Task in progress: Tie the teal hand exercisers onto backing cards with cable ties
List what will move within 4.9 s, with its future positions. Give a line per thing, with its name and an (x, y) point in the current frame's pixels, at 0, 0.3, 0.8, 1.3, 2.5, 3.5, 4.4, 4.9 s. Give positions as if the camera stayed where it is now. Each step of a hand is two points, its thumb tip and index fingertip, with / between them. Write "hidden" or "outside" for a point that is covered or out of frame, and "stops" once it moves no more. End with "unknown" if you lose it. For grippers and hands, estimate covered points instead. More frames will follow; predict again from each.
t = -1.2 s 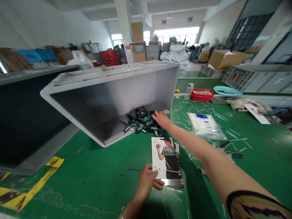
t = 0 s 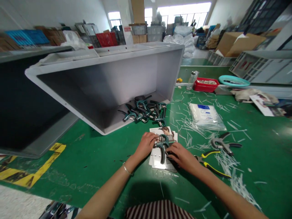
teal hand exerciser: (163, 148) (165, 148) (165, 147) (165, 148) (164, 142) (164, 143) (167, 142) (167, 144)
printed backing card: (164, 152) (165, 152) (165, 152) (165, 152) (162, 145) stops
left hand: (157, 139)/(161, 138) (164, 140)/(165, 140) (164, 140)/(165, 139) (163, 141)/(165, 140) (166, 160)/(166, 158) (158, 151)/(161, 149) (163, 155)/(165, 151) (161, 154)/(164, 150)
right hand: (169, 153)/(166, 152) (167, 143)/(166, 144) (164, 144)/(165, 148) (164, 144)/(164, 147) (167, 141)/(166, 138) (162, 151)/(161, 151) (165, 153)/(167, 155) (165, 156)/(167, 157)

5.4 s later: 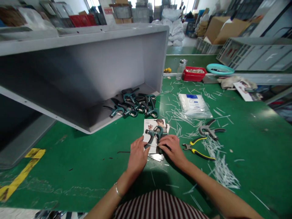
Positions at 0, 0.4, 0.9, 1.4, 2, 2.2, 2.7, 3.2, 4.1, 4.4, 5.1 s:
teal hand exerciser: (156, 137) (155, 137) (150, 132) (150, 134) (143, 133) (145, 133) (109, 149) (66, 168) stops
printed backing card: (155, 136) (155, 138) (148, 133) (149, 136) (141, 134) (142, 135) (108, 150) (69, 167) stops
printed backing card: hidden (156, 141) (156, 141) (156, 141) (156, 141) (156, 141) (156, 141) (156, 141) (141, 138) (138, 140) (133, 136)
yellow-handled cutters: (197, 148) (193, 145) (164, 137) (163, 137) (158, 145) (156, 146) (162, 161) (193, 145) stops
white cable tie: hidden hidden hidden hidden hidden hidden hidden (180, 121) (162, 124) (158, 128) (151, 131)
left hand: (147, 147)/(147, 145) (149, 140)/(151, 140) (147, 137)/(145, 135) (146, 139)/(146, 137) (140, 135)/(141, 135) (141, 137)/(141, 135) unknown
right hand: (163, 146)/(162, 144) (198, 149)/(193, 142) (168, 143)/(163, 132) (166, 142)/(161, 131) (162, 150)/(158, 139) (161, 151)/(157, 140) (163, 164)/(159, 160) (181, 125)/(181, 126) (162, 124)/(162, 124) (159, 128)/(158, 127) (152, 133)/(151, 132)

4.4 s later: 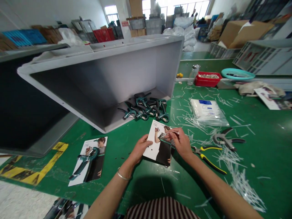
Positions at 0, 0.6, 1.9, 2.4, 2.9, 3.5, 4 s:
printed backing card: (159, 143) (154, 138) (164, 137) (164, 138) (157, 144) (154, 144) (156, 145)
white cable tie: (170, 133) (163, 135) (160, 136) (158, 135) (156, 137) stops
left hand: (153, 143)/(154, 136) (151, 141)/(151, 134) (160, 133)/(162, 128) (159, 136)/(160, 129) (151, 149)/(153, 146) (150, 146)/(152, 146) (150, 146)/(152, 146)
right hand: (171, 133)/(170, 132) (164, 137)/(162, 137) (159, 138)/(158, 139) (158, 136)/(158, 137) (160, 139)/(155, 138) stops

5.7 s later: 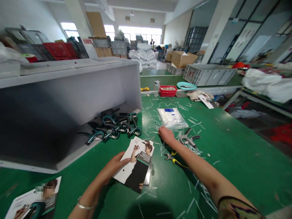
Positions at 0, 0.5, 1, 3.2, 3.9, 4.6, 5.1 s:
printed backing card: (135, 164) (130, 170) (134, 177) (136, 173) (137, 181) (136, 183) (131, 160)
white cable tie: (159, 132) (159, 137) (146, 149) (128, 161) (126, 162) (122, 171) (130, 176)
left hand: (131, 159)/(131, 155) (120, 159)/(122, 155) (121, 162)/(123, 158) (130, 171)/(132, 167) (124, 169)/(128, 166) (118, 169)/(123, 163) (117, 168)/(114, 167)
right hand: (160, 133)/(160, 133) (157, 130)/(158, 133) (147, 141)/(147, 142) (132, 157)/(131, 157) (131, 160)/(130, 160) (126, 173)/(128, 166) (144, 143)/(141, 140)

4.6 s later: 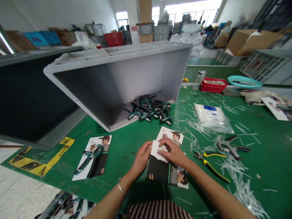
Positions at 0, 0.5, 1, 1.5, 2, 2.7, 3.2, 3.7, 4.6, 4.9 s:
teal hand exerciser: hidden (170, 108) (166, 107) (166, 144) (168, 152) (169, 153) (170, 154) (170, 153) (170, 152) (169, 140)
printed backing card: (167, 164) (164, 144) (169, 152) (169, 157) (168, 154) (169, 154) (168, 154) (168, 153) (168, 153) (167, 145)
white cable tie: (159, 150) (163, 156) (167, 163) (173, 167) (173, 167) hidden hidden hidden hidden hidden
left hand: (153, 147)/(156, 144) (151, 146)/(148, 144) (155, 160)/(151, 163) (156, 139)/(161, 130) (155, 142)/(161, 140) (162, 150)/(166, 145) (169, 145)/(170, 146) (168, 145)/(170, 145) (168, 145)/(168, 146) (173, 151)/(176, 153)
right hand: (159, 153)/(161, 148) (179, 134)/(176, 130) (172, 113)/(167, 112) (174, 140)/(170, 145) (175, 157)/(174, 150) (176, 156)/(172, 147) (171, 151)/(170, 151) (169, 151)/(170, 154) (171, 148)/(170, 149) (173, 145)/(170, 137)

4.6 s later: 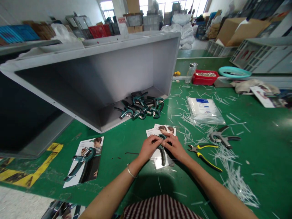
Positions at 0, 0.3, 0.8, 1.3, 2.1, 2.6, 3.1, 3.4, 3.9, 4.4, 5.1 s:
teal hand exerciser: (163, 148) (161, 136) (160, 140) (159, 140) (160, 140) (160, 140) (160, 139) (160, 139) (162, 139) (156, 142) (160, 147)
printed backing card: (161, 149) (160, 141) (160, 140) (161, 141) (161, 141) (160, 140) (161, 141) (160, 141) (162, 140) (155, 142) (162, 146)
yellow-handled cutters: (203, 153) (203, 153) (203, 153) (203, 153) (203, 153) (203, 153) (203, 153) (203, 153) (203, 153) (200, 151) (199, 143)
left hand: (161, 141)/(162, 142) (166, 147)/(170, 149) unknown
right hand: (164, 144)/(163, 145) (167, 141)/(163, 132) (164, 151)/(162, 152) (162, 151)/(159, 151) (160, 148)/(161, 150) (160, 148)/(162, 151) (157, 149)/(159, 149) (159, 150)/(159, 152) (161, 146)/(161, 148) (203, 164)/(201, 143) (205, 149)/(204, 143)

